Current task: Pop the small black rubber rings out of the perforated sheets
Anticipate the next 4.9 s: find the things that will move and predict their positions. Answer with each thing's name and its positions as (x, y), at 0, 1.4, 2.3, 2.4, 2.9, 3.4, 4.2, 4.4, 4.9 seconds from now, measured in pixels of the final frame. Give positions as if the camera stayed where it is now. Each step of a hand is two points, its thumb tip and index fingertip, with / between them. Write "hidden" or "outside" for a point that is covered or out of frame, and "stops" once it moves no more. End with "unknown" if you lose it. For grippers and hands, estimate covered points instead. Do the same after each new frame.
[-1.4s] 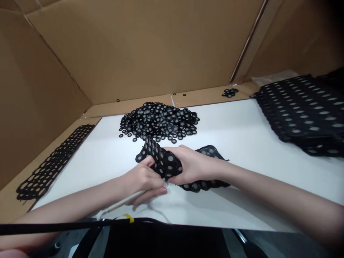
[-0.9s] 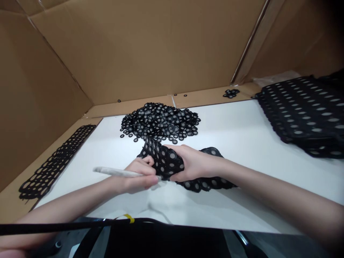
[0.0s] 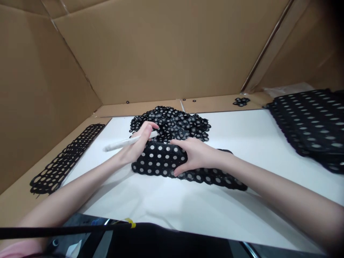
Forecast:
black perforated rubber sheet: (185, 165) (179, 169) stops
white pen-shaped tool: (131, 141) (137, 155) (138, 153) (137, 149) (135, 144) (136, 151) stops
left hand: (150, 126)/(157, 130) (157, 152)/(153, 162) (159, 153)/(152, 162) (154, 145)/(156, 157) (148, 137)/(149, 149) (153, 144)/(150, 159) (161, 153)/(144, 163) stops
right hand: (174, 177)/(170, 151) (163, 151)/(166, 154) (165, 151)/(166, 154) (164, 151)/(166, 153) (164, 153)/(165, 153) (163, 160)/(164, 154) stops

